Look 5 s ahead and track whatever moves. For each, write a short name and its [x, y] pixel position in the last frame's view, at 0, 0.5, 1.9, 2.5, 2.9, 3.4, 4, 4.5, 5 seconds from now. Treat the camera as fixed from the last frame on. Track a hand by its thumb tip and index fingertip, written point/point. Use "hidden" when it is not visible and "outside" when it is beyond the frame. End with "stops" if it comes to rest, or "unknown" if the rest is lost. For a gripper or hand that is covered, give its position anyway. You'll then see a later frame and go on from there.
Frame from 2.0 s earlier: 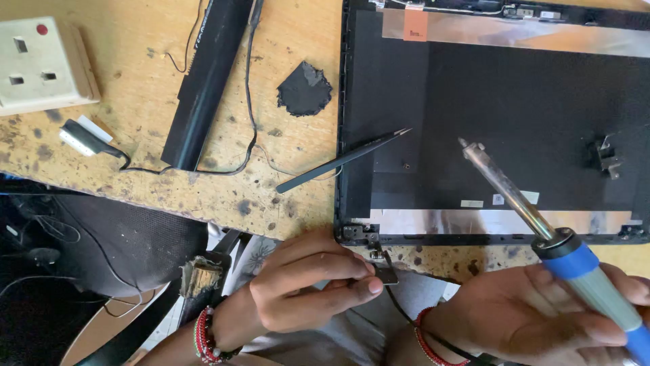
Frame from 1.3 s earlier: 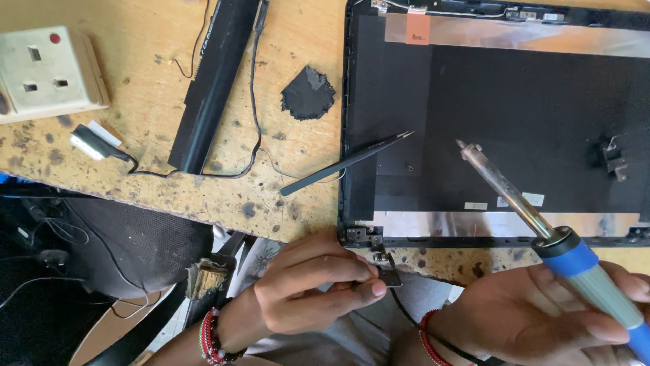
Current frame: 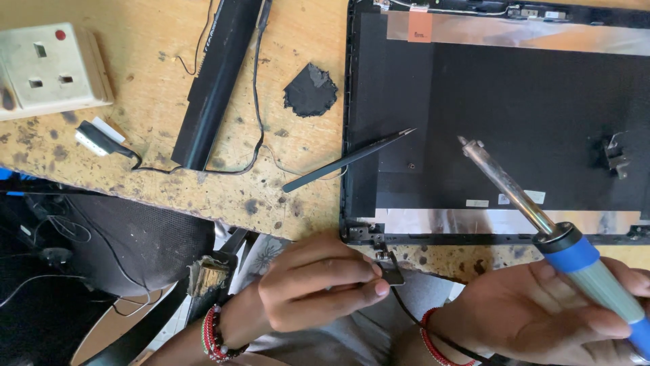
blue and grey soldering iron: [573, 255] [522, 287] [494, 280] [495, 279] [493, 278] [506, 276] [611, 270] [510, 280] [507, 273]
metal laptop hinge bracket: [381, 251] [290, 226] [297, 214] [298, 213] [298, 211] [297, 210] [291, 212] [297, 209] [296, 208]
left hand: [389, 284]/[373, 287] [290, 265]/[292, 262] [305, 245]/[311, 246] [301, 247]/[312, 245] [303, 245]/[312, 244] [304, 243]/[311, 242] [297, 244]/[312, 246] [304, 243]/[312, 239] [303, 243]/[312, 239]
right hand: [604, 323]/outside [601, 361]/[634, 312] [576, 351]/[606, 304] [570, 345]/[602, 289] [566, 342]/[588, 289] [554, 280]/[572, 343] [595, 326]/[636, 322] [579, 335]/[611, 306] [563, 313]/[604, 309]

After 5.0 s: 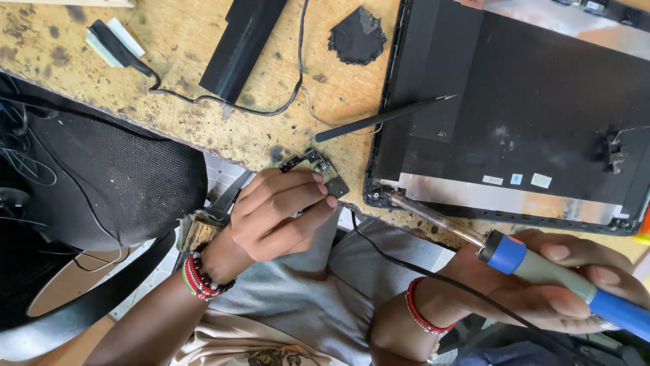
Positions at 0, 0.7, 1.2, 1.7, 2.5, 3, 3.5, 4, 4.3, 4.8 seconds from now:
blue and grey soldering iron: [510, 255] [507, 253] [537, 268] [511, 259] [505, 254] [571, 266] [608, 270] [623, 269] [626, 271] [569, 276]
metal laptop hinge bracket: [321, 170] [322, 168] [321, 169] [320, 167] [319, 166] [324, 161] [316, 140] [317, 145] [317, 148] [317, 153]
black tweezers: [384, 117] [384, 117] [384, 117] [384, 117] [384, 117] [384, 117] [384, 117] [400, 124] [394, 124] [348, 231]
left hand: [324, 207]/[335, 204] [323, 206]/[335, 202] [325, 204]/[334, 202] [322, 204]/[332, 201] [321, 203]/[332, 200] [330, 206]/[338, 196] [340, 195]/[352, 183] [393, 129]/[420, 136] [400, 156]/[424, 155] [356, 273]/[365, 240]
right hand: [559, 294]/[599, 291] [550, 286]/[583, 280] [566, 324]/[607, 299] [530, 301]/[586, 303] [540, 257]/[564, 300] [631, 332]/[642, 290] outside outside outside [628, 319]/outside

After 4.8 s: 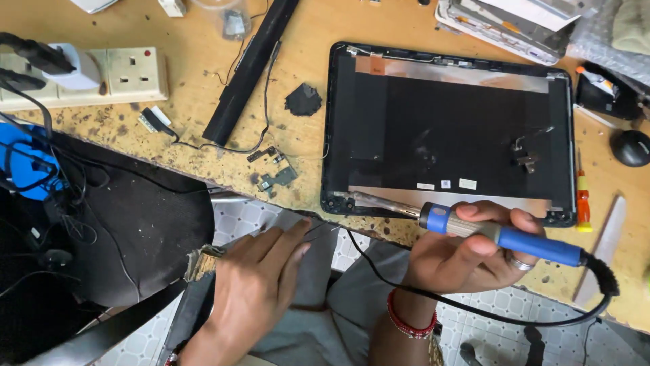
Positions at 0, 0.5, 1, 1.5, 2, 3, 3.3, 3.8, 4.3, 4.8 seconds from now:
blue and grey soldering iron: [447, 221] [422, 215] [420, 220] [423, 223] [423, 223] [420, 219] stops
black tweezers: [308, 230] [309, 221] [309, 222] [307, 223] [307, 222] [310, 216] [311, 215] [313, 213] [307, 214] [310, 210]
left hand: [304, 247]/[309, 222] [298, 233]/[303, 214] [294, 226]/[300, 212] [290, 225]/[295, 212] [289, 223]/[295, 211] [294, 218]/[299, 206] [296, 217]/[299, 208] [283, 219]/[302, 205] [299, 223]/[309, 208] [296, 215]/[308, 207]
right hand: [486, 240]/[521, 220] [462, 229]/[491, 201] [463, 232]/[495, 205] [464, 234]/[493, 213] [463, 235]/[494, 213] [457, 229]/[489, 210] [460, 228]/[487, 214] [458, 231]/[484, 221] [457, 235]/[479, 215] [456, 233]/[482, 212]

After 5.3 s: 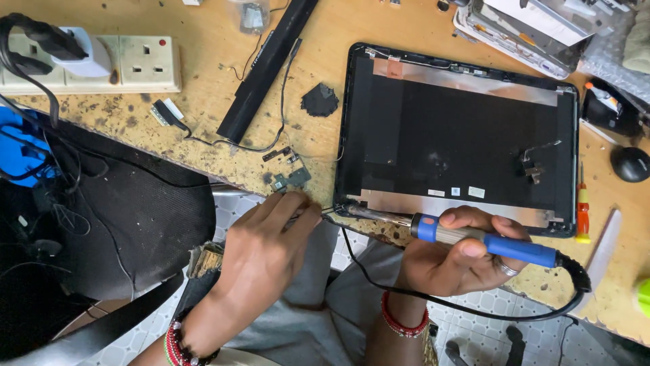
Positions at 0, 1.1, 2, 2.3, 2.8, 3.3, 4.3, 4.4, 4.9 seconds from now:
left hand: [297, 223]/[318, 212] [307, 227]/[324, 211] [311, 223]/[323, 211] [317, 225]/[324, 213] [318, 223]/[325, 216] [317, 219]/[321, 215] stops

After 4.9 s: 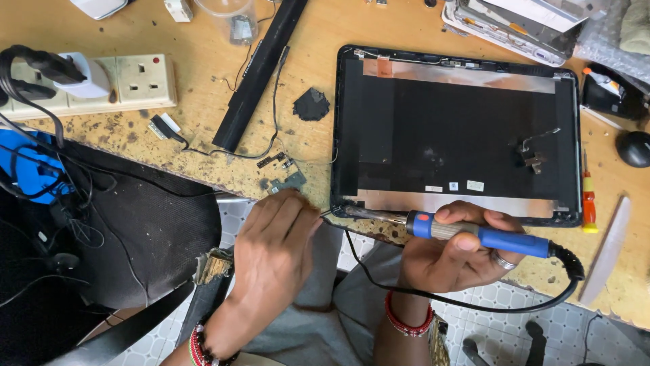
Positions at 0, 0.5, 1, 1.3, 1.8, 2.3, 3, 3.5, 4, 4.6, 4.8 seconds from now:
right hand: [469, 240]/[491, 220] [470, 238]/[495, 220] [470, 238]/[493, 220] [471, 238]/[495, 220] [470, 239]/[493, 222] [471, 239]/[494, 221] [472, 239]/[496, 222] [472, 236]/[496, 219] [471, 225]/[490, 212] stops

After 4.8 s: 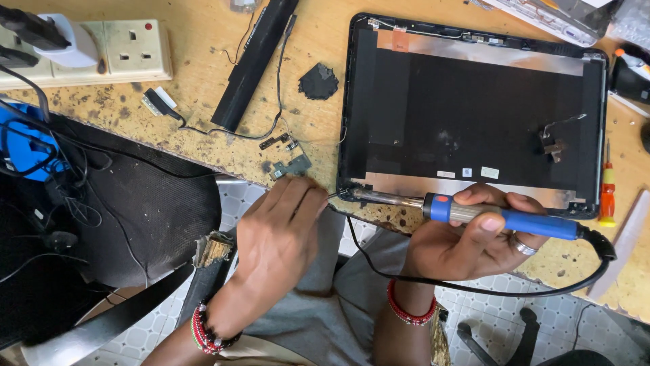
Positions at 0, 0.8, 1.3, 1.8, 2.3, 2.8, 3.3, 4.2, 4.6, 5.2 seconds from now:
blue and grey soldering iron: [449, 209] [448, 209] [449, 213] [450, 209] [453, 212] [488, 220] [482, 213] [455, 221] [444, 216] [442, 216]
black tweezers: [329, 195] [329, 196] [330, 198] [328, 197] [330, 197] [318, 192] [299, 131] [315, 193] [322, 232] [317, 227]
left hand: [315, 205]/[326, 199] [317, 201]/[323, 205] [314, 203]/[325, 204] [314, 199]/[323, 202] [319, 198]/[325, 201] [310, 195]/[317, 193] [288, 138]/[290, 148] [304, 197]/[312, 185] [316, 236]/[324, 231] [310, 228]/[318, 226]
right hand: [492, 217]/[513, 203] [493, 215]/[511, 202] [494, 222]/[511, 207] [494, 215]/[511, 202] [502, 221]/[520, 205] [541, 244]/[554, 226] [535, 235]/[554, 214] [510, 235]/[530, 209] [492, 232]/[517, 207] [487, 232]/[516, 207]

